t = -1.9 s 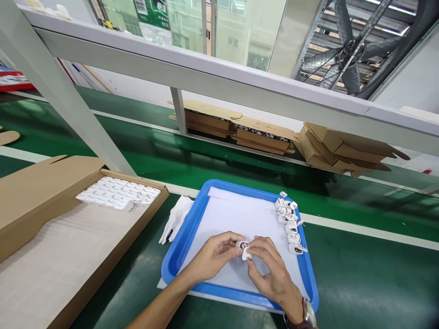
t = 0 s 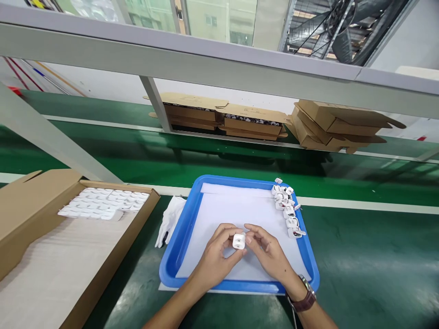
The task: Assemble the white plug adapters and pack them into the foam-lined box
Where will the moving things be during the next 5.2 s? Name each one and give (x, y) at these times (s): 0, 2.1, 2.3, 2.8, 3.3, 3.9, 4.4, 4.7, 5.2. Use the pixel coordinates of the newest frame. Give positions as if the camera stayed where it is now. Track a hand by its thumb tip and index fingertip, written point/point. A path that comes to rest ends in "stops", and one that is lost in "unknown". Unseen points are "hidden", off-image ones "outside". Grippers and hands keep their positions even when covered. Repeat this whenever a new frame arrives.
white plug adapter: (239, 241) hidden hidden hidden hidden (118, 215) stops
white plug adapter: (294, 233) (301, 241) (291, 240) (267, 238) (241, 235) (239, 233) (241, 243) (239, 242) (235, 240)
left hand: (243, 249)/(245, 234) (297, 248)/(301, 237) unknown
right hand: (247, 237)/(242, 226) (243, 266)/(231, 259) unknown

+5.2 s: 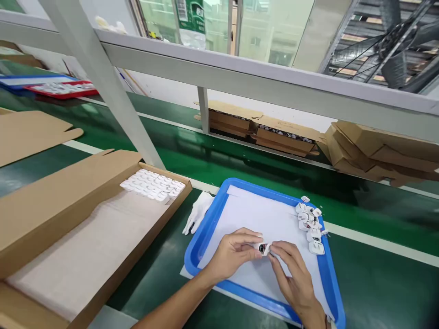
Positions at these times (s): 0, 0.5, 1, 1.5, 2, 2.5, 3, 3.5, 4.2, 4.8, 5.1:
left hand: (264, 255)/(265, 241) (263, 252)/(264, 243) (263, 258)/(268, 248) (263, 260)/(270, 251) (261, 260)/(272, 253) (262, 257)/(269, 253) (261, 259)/(271, 251) (261, 258)/(270, 252) (260, 258)/(270, 250) (260, 256)/(270, 250) (261, 252)/(262, 241)
right hand: (275, 258)/(269, 249) (268, 263)/(262, 251) (270, 259)/(266, 242) (268, 261)/(264, 242) (268, 261)/(265, 241) (268, 261)/(263, 241) (267, 261)/(264, 241) (267, 261)/(264, 241) (267, 262)/(264, 243) (267, 261)/(264, 241) (268, 262)/(266, 247)

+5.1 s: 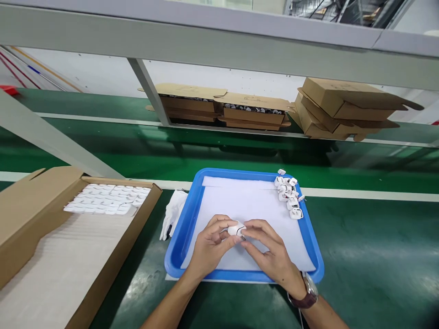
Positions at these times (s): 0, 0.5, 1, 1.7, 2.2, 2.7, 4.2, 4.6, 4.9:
white plug adapter: (236, 230) (237, 228) (234, 229) (234, 229) (237, 232) (241, 235) (240, 238) (234, 230) (155, 223)
left hand: (239, 235)/(239, 225) (237, 235)/(238, 227) (234, 232)/(238, 225) (235, 233)/(238, 230) (237, 235)/(241, 223) (239, 239)/(241, 226) (245, 245)/(245, 229) (237, 238)/(236, 221) (161, 230)/(158, 212)
right hand: (248, 242)/(241, 230) (250, 230)/(247, 234) (245, 240)/(242, 234) (246, 239)/(244, 233) (249, 242)/(238, 235) (247, 242)/(241, 227) (248, 230)/(244, 221) (249, 230)/(244, 223) (245, 235)/(242, 229)

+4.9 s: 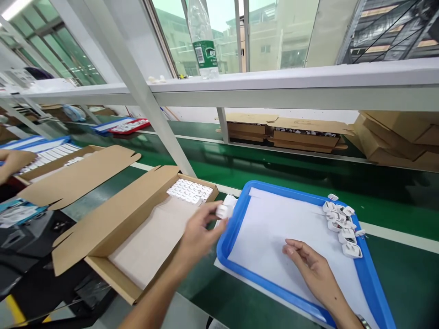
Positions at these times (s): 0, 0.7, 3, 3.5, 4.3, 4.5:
white plug adapter: (222, 211) (199, 202) hidden hidden hidden hidden
white plug adapter: (352, 250) (352, 250) hidden (289, 246) (282, 242) (283, 240)
left hand: (226, 217)/(224, 204) (199, 205)/(201, 199) unknown

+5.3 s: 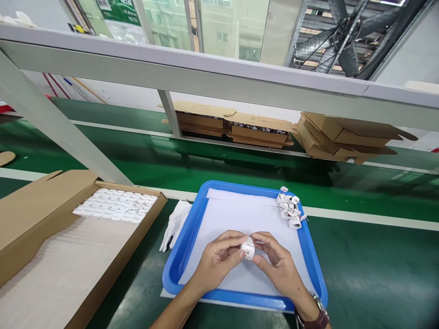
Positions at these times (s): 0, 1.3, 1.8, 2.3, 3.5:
left hand: (245, 252)/(251, 240) (246, 256)/(253, 246) (245, 265)/(255, 242) (247, 264)/(252, 245) (246, 257)/(251, 249)

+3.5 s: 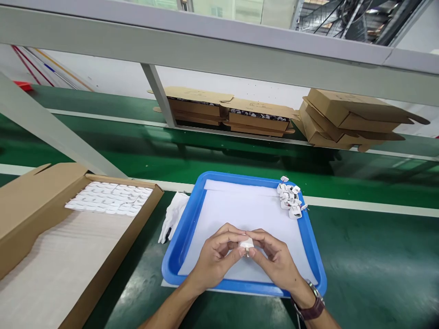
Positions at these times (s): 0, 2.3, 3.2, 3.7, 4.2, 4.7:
white plug adapter: (246, 245) (57, 217) (66, 216) stops
white plug adapter: (285, 204) (285, 204) (279, 197) (252, 228) (243, 231) (245, 236)
left hand: (245, 249)/(251, 241) (45, 204)/(43, 200) (283, 202)/(282, 199) (249, 229)/(250, 216) (248, 236)/(255, 231) (241, 238)/(252, 237)

